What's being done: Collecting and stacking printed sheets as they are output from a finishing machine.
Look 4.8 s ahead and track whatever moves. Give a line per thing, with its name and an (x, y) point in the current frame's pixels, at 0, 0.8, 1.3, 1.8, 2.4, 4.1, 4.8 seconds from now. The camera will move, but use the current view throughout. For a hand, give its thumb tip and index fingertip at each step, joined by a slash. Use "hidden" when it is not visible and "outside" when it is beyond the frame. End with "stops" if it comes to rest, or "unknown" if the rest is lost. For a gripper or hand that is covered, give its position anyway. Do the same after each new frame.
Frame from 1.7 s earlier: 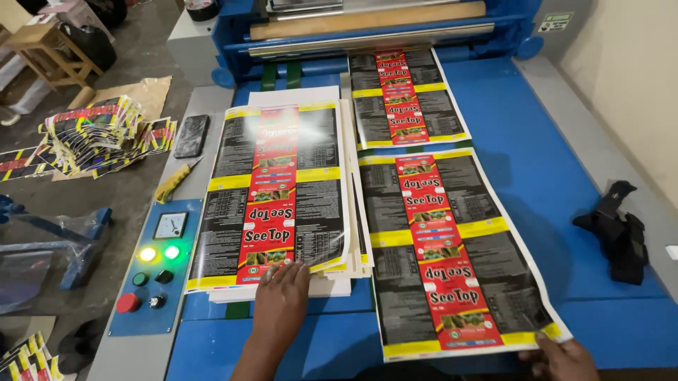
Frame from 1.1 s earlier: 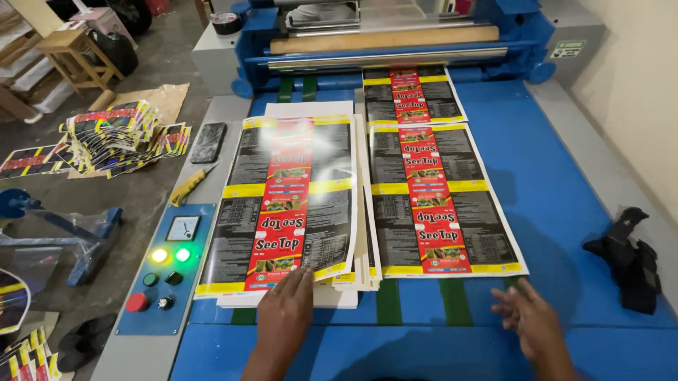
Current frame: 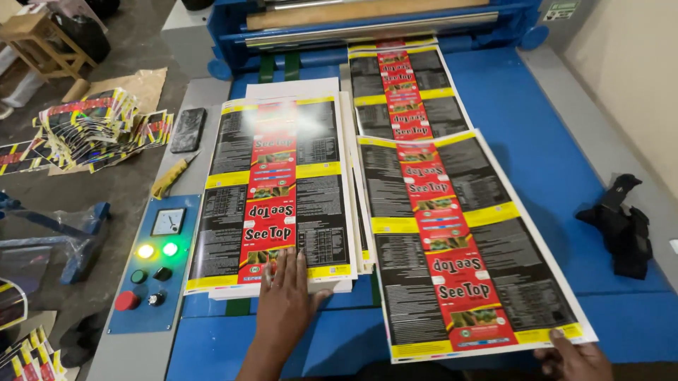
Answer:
printed SeeTop sheet: (443, 228) (427, 181) (434, 123) (434, 123) (434, 123) hidden hidden
printed SeeTop sheet: (273, 178) (273, 184) (282, 187) (371, 227) (452, 239) (428, 53) (428, 53)
printed SeeTop sheet: hidden hidden hidden (244, 185) (272, 184) (449, 229) (434, 181)
left hand: (323, 289)/(299, 253) (311, 290)/(301, 279) (318, 279)/(320, 259) (362, 305)/(353, 283) (294, 281)/(294, 269) (329, 293)/(304, 257) (307, 285)/(303, 283)
right hand: (552, 333)/(550, 324) (507, 249)/(501, 248) (443, 288)/(437, 273) (464, 305)/(458, 305) (539, 340)/(533, 330) (534, 338)/(530, 321) (493, 256)/(487, 253)

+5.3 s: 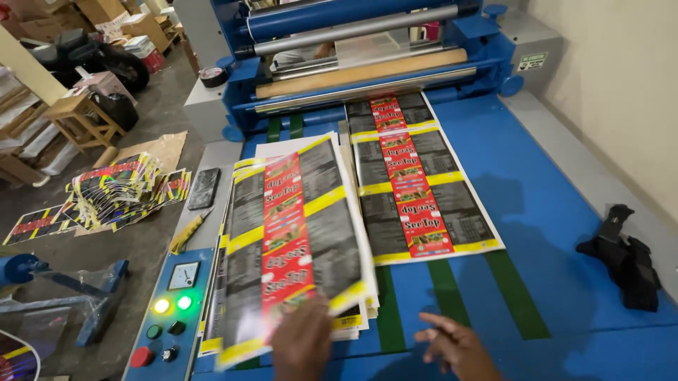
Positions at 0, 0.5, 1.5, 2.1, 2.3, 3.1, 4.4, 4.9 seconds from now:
printed SeeTop sheet: (288, 231) (380, 247) (420, 217) (406, 177) (406, 177) (406, 177) (406, 177) hidden
printed SeeTop sheet: hidden (270, 233) (279, 233) (296, 227) (338, 241) (448, 273) (351, 163) (351, 163)
printed SeeTop sheet: hidden hidden hidden hidden (249, 237) (279, 232) (356, 251) (399, 245)
left hand: (325, 312)/(326, 306) (354, 340)/(348, 320) (313, 337)/(303, 328) (349, 323)/(347, 313) (400, 356)/(395, 334) (301, 326)/(300, 316) (379, 337)/(372, 313) (322, 333)/(314, 309)
right hand: (432, 329)/(427, 315) (485, 335)/(483, 335) (505, 280)/(501, 280) (430, 333)/(423, 316) (424, 336)/(417, 336) outside/(575, 370) unknown

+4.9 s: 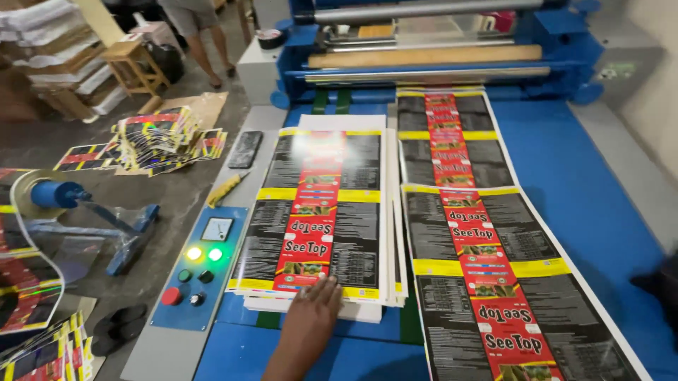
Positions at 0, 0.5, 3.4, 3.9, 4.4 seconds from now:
printed SeeTop sheet: (435, 240) (466, 242) (442, 91) (442, 91) hidden
printed SeeTop sheet: (317, 197) (338, 199) (464, 151) stops
printed SeeTop sheet: hidden hidden (375, 237) (449, 259) (484, 270)
printed SeeTop sheet: hidden hidden (286, 197) (286, 197) (345, 196)
left hand: (341, 310)/(337, 286) (326, 287)/(326, 280) (420, 324)/(423, 316) (348, 302)/(329, 267) (323, 287)/(322, 281)

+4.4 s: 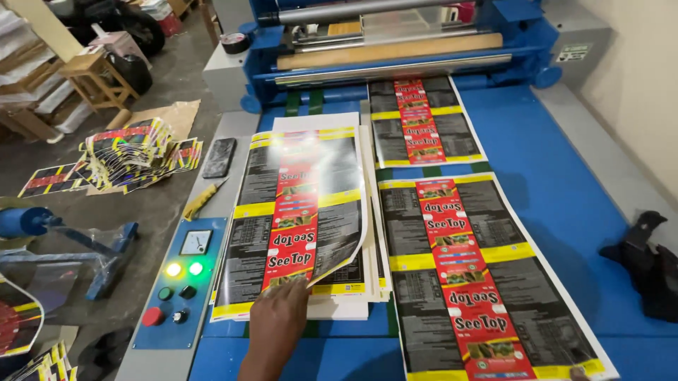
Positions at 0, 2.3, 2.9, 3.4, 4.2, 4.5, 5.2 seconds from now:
printed SeeTop sheet: (459, 259) (408, 94) (408, 94) (408, 94) hidden hidden hidden
printed SeeTop sheet: (296, 207) hidden (418, 105) stops
printed SeeTop sheet: hidden (290, 212) (314, 227) (379, 249) (448, 246) (442, 209) (434, 145)
printed SeeTop sheet: hidden hidden hidden (272, 200) (293, 207) (294, 206) (358, 234)
left hand: (306, 292)/(304, 286) (307, 296)/(306, 288) (370, 318)/(370, 303) (350, 296)/(346, 278) (305, 295)/(307, 288) (308, 292)/(308, 283) (418, 348)/(407, 322)

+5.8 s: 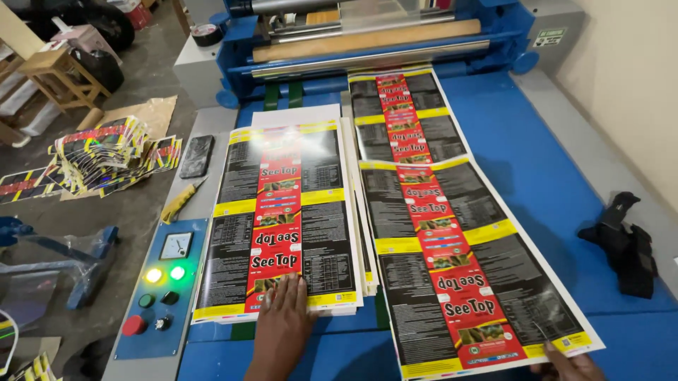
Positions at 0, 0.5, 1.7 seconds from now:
printed SeeTop sheet: (443, 243) (428, 212) (402, 125)
printed SeeTop sheet: (278, 204) (279, 204) (407, 234)
left hand: (314, 311)/(301, 278) (300, 294)/(301, 288) (319, 302)/(302, 269)
right hand: (545, 348)/(539, 338) (503, 294)/(497, 298) (511, 327)/(507, 321)

